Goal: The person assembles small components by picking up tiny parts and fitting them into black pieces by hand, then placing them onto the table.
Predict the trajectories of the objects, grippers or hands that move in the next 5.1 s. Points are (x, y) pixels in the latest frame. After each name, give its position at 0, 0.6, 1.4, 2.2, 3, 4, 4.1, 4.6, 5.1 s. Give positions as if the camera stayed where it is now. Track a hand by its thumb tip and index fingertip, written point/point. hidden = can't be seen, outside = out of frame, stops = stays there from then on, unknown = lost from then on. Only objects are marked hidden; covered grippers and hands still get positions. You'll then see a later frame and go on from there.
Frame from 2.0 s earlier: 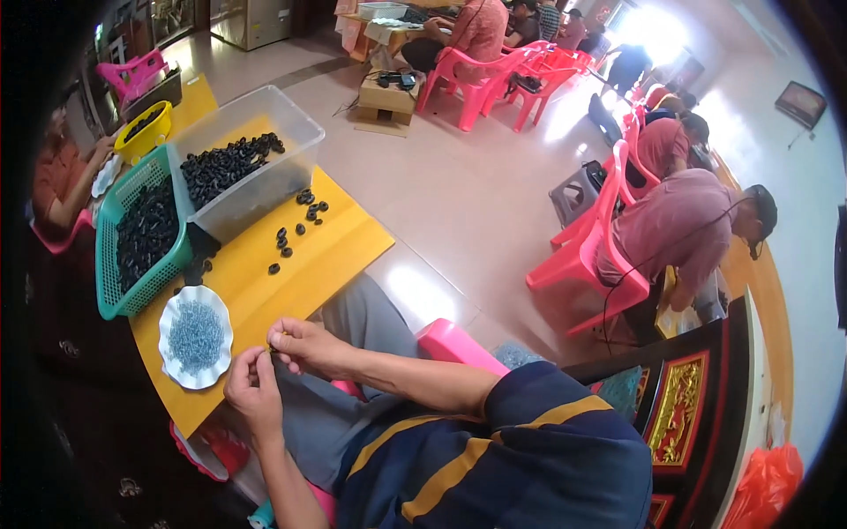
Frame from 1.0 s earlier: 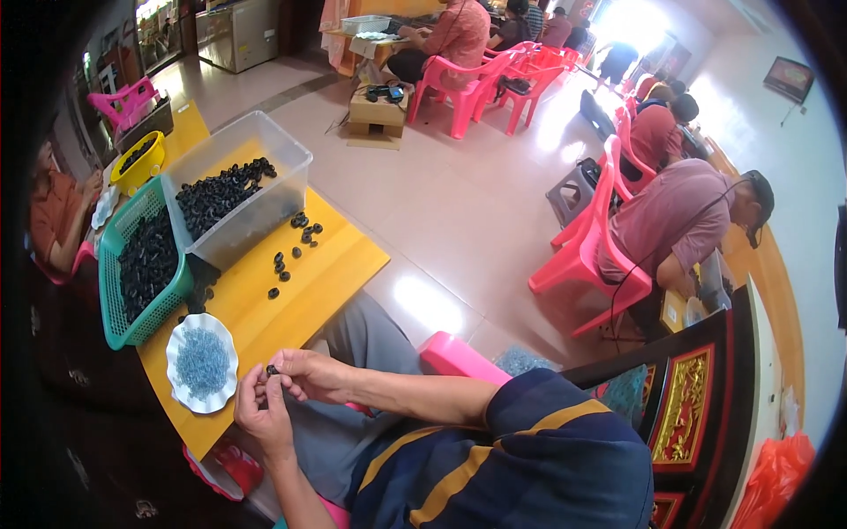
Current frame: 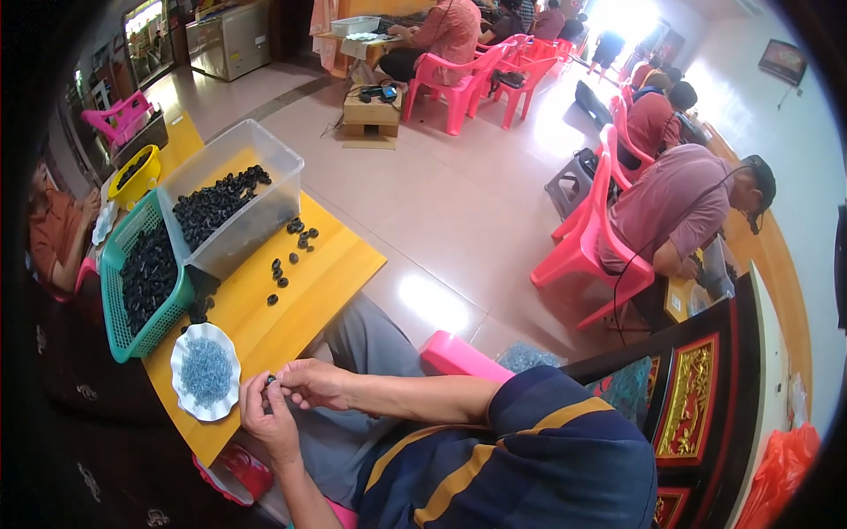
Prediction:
tiny black insert part: (310, 249) (310, 249) (310, 249) hidden hidden (272, 376) (272, 376) (277, 376) hidden
right hand: (277, 373)/(279, 382) (305, 288)/(307, 289) (328, 247)/(328, 239) (315, 263)/(321, 256) (272, 377)/(271, 369) (282, 373)/(282, 365) (282, 373)/(283, 366) (288, 377)/(285, 370) (278, 372)/(278, 368)

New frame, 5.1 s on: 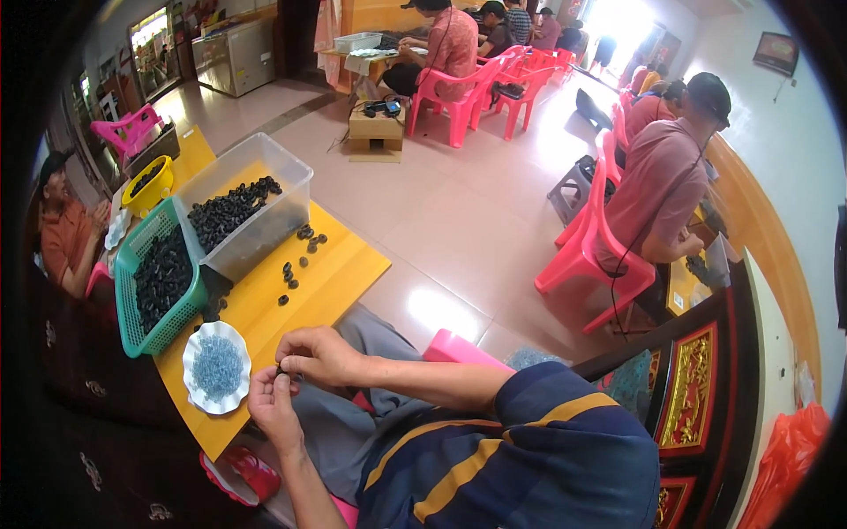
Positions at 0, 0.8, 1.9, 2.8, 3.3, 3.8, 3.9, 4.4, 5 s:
left hand: (281, 374)/(278, 369) (288, 376)/(285, 372) (306, 384)/(292, 374) (296, 379)/(277, 360) stops
right hand: (287, 365)/(287, 361) (297, 370)/(299, 365) (312, 384)/(310, 377) (291, 370)/(290, 372) (294, 372)/(296, 379) stops

